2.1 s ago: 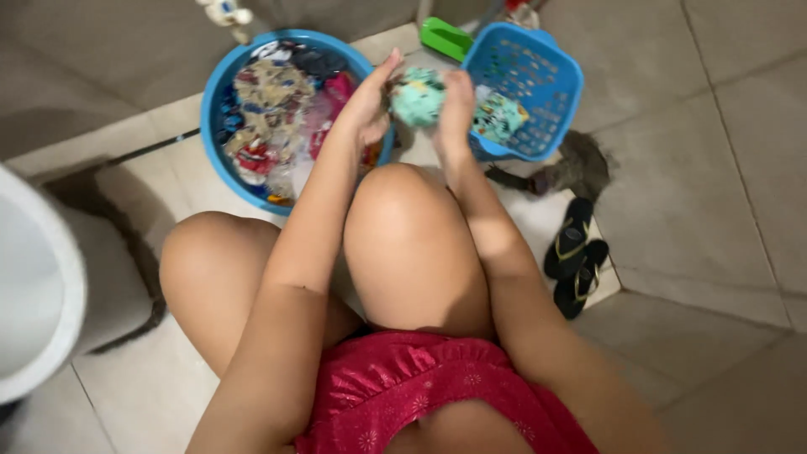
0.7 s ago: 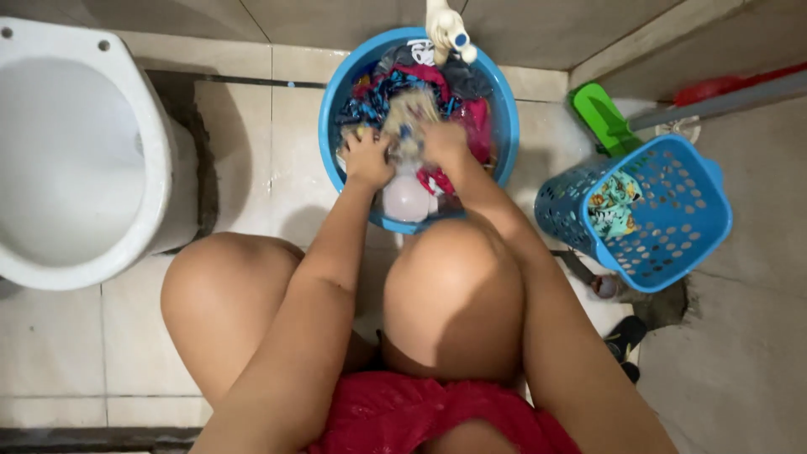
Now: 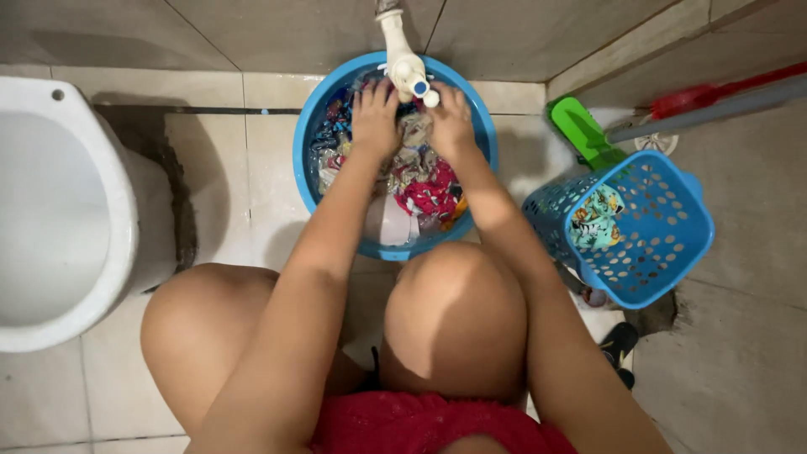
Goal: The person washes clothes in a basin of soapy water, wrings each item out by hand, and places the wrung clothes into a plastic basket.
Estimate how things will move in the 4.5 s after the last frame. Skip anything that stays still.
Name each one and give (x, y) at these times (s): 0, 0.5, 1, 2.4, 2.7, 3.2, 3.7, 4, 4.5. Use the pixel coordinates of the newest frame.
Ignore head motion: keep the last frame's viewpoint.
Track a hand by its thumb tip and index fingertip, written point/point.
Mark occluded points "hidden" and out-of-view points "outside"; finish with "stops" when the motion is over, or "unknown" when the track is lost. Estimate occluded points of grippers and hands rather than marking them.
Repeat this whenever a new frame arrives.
beige garment with blue print: (414, 151) (414, 151) (414, 151) (414, 151) (414, 151) (420, 168) (456, 171) (445, 192) (414, 182)
left hand: (402, 127)/(395, 91) (409, 133)/(395, 94) (399, 129)/(378, 92) (414, 188)/(392, 149) (414, 182)/(394, 143) (410, 157)/(410, 100) (417, 117)/(420, 94) (442, 130)/(447, 98) (373, 69)/(422, 89)
right hand: (428, 127)/(425, 104) (421, 139)/(420, 123) (428, 136)/(424, 121) (417, 189)/(423, 163) (417, 187)/(422, 150) (440, 127)/(427, 114) (507, 138)/(522, 110) (419, 153)/(434, 105) (413, 157)/(416, 101)

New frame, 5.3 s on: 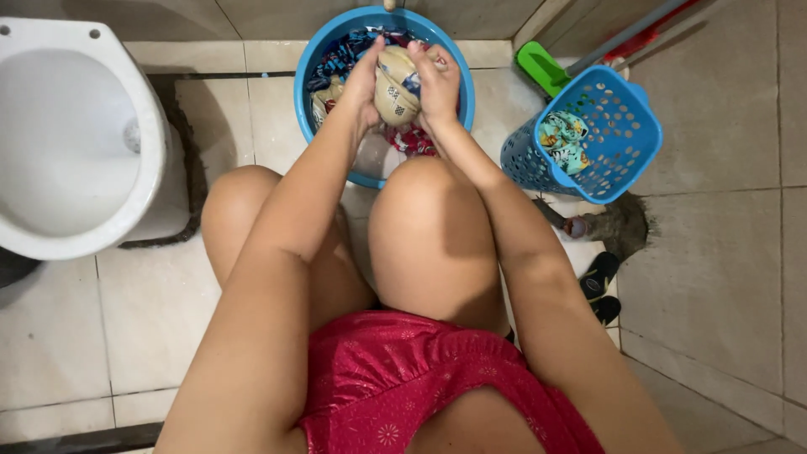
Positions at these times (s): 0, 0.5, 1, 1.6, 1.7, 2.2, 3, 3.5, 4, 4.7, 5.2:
beige garment with blue print: (397, 84) (394, 103) (412, 77) (403, 116) (402, 120) (416, 83) (404, 81) (428, 76) (583, 118) (562, 159) (562, 159)
left hand: (382, 39)/(408, 53) (421, 70)/(431, 88) (400, 37)/(403, 32) (427, 97)/(426, 106) (428, 98)/(427, 109) (416, 35)/(418, 40) (406, 55)/(399, 43) (431, 52)/(424, 41) (569, 102)/(570, 76) (373, 152)/(362, 128) (373, 177)/(371, 154)
right hand: (413, 50)/(421, 71) (394, 97)/(406, 94) (436, 59)/(428, 58) (393, 110)/(403, 108) (394, 117)/(400, 113) (476, 55)/(444, 45) (399, 111)/(402, 91) (421, 104)/(430, 74) (578, 145)/(571, 134) (407, 167)/(400, 149) (397, 181)/(391, 158)

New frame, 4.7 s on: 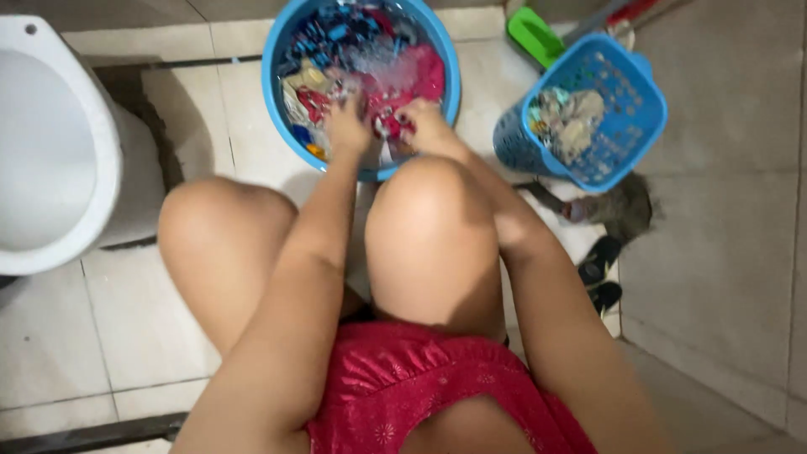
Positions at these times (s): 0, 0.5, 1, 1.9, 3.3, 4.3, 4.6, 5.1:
beige garment with red and yellow print: (309, 96) (309, 96) (318, 83) (354, 63) (367, 51) (368, 77) (358, 105) (373, 109)
left hand: (369, 118)/(357, 92) (371, 145)/(368, 120) (340, 121)/(327, 102) (313, 40)/(306, 43) (330, 26)/(365, 42) (366, 35)/(385, 54) (400, 71)/(402, 80) (396, 79)/(404, 80)
right hand: (405, 134)/(397, 114) (396, 148)/(390, 124) (373, 154)/(375, 129) (431, 85)/(423, 50) (383, 59)/(387, 30) (373, 70)/(386, 76) (346, 100)/(356, 108) (370, 97)/(380, 98)

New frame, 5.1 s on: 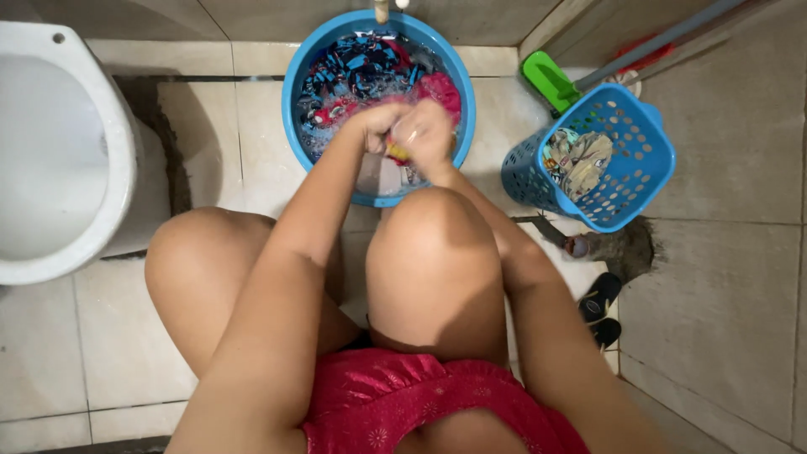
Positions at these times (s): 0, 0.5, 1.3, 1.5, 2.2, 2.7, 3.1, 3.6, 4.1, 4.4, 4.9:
beige garment with red and yellow print: (400, 141) (409, 120) (449, 125) (539, 119) (583, 176) (583, 176) (583, 176) hidden hidden hidden hidden
pale pink padded bra: (380, 175) (380, 175) (380, 175) (380, 175) (380, 175) (382, 145) (383, 145) (408, 50) (395, 89) (408, 83) (391, 45)
left hand: (418, 112)/(426, 113) (407, 70)/(419, 93) (462, 88)/(464, 103) (527, 74)/(538, 77) (410, 123)/(401, 117) (378, 168)/(357, 146) (389, 158)/(378, 145) (414, 54)/(430, 59) (411, 102)/(418, 82) (418, 91)/(412, 68) (392, 59)/(384, 52)
right hand: (397, 129)/(406, 131) (420, 101)/(427, 112) (461, 112)/(469, 120) (576, 141)/(573, 129) (438, 134)/(434, 122) (387, 174)/(393, 145) (397, 182)/(398, 145) (400, 161)/(399, 144) (410, 116)/(400, 116) (447, 82)/(421, 83) (450, 89)/(415, 104)

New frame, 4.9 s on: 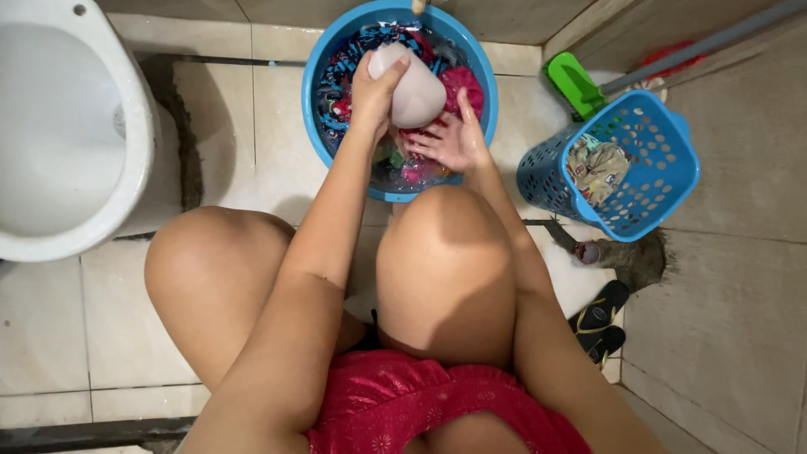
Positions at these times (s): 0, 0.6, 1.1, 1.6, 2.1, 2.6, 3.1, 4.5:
pale pink padded bra: (410, 86) (403, 84) (409, 76) (410, 101) (410, 92) (420, 79) (417, 61) (547, 67)
left hand: (405, 60)/(396, 51) (371, 68)/(408, 60) (394, 54)/(411, 43) (407, 77)/(414, 31) (403, 72)/(413, 45) (433, 77)/(424, 70) (452, 58)/(429, 47) (573, 92)/(562, 55)
right hand: (462, 92)/(425, 105) (406, 95)/(398, 80) (449, 96)/(445, 89) (454, 75)/(441, 70) (438, 95)/(433, 75) (453, 69)/(447, 45) (439, 46)/(414, 41) (567, 61)/(551, 56)

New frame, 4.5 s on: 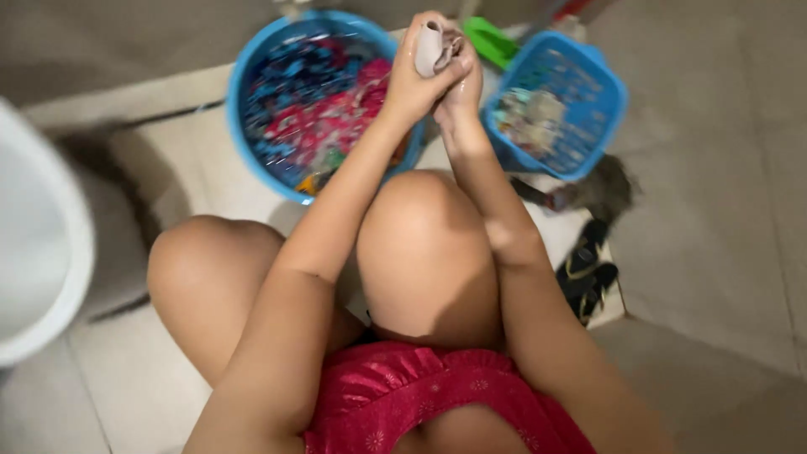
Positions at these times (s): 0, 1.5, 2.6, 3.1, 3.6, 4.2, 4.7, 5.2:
pale pink padded bra: (434, 48) (529, 120) stops
green and teal patterned garment: hidden (344, 179) (355, 111) (354, 149) (349, 105) (351, 126) (288, 95) (289, 120)
black garment with yellow-green band: hidden hidden (339, 189) (343, 172) (347, 152) (353, 161) (344, 162) (346, 143)
left hand: (467, 64)/(445, 32) (352, 198)/(324, 169) (336, 150)/(328, 131) (334, 178)/(333, 164) (344, 126)/(352, 105) (347, 139)/(335, 132) (297, 106)/(278, 92) (342, 170)/(330, 133)
right hand: (463, 36)/(446, 36) (364, 191)/(349, 165) (380, 87)/(382, 75) (379, 168)/(374, 153) (362, 153)/(357, 116) (377, 146)/(375, 118) (368, 172)/(357, 146) (357, 149)/(343, 135)

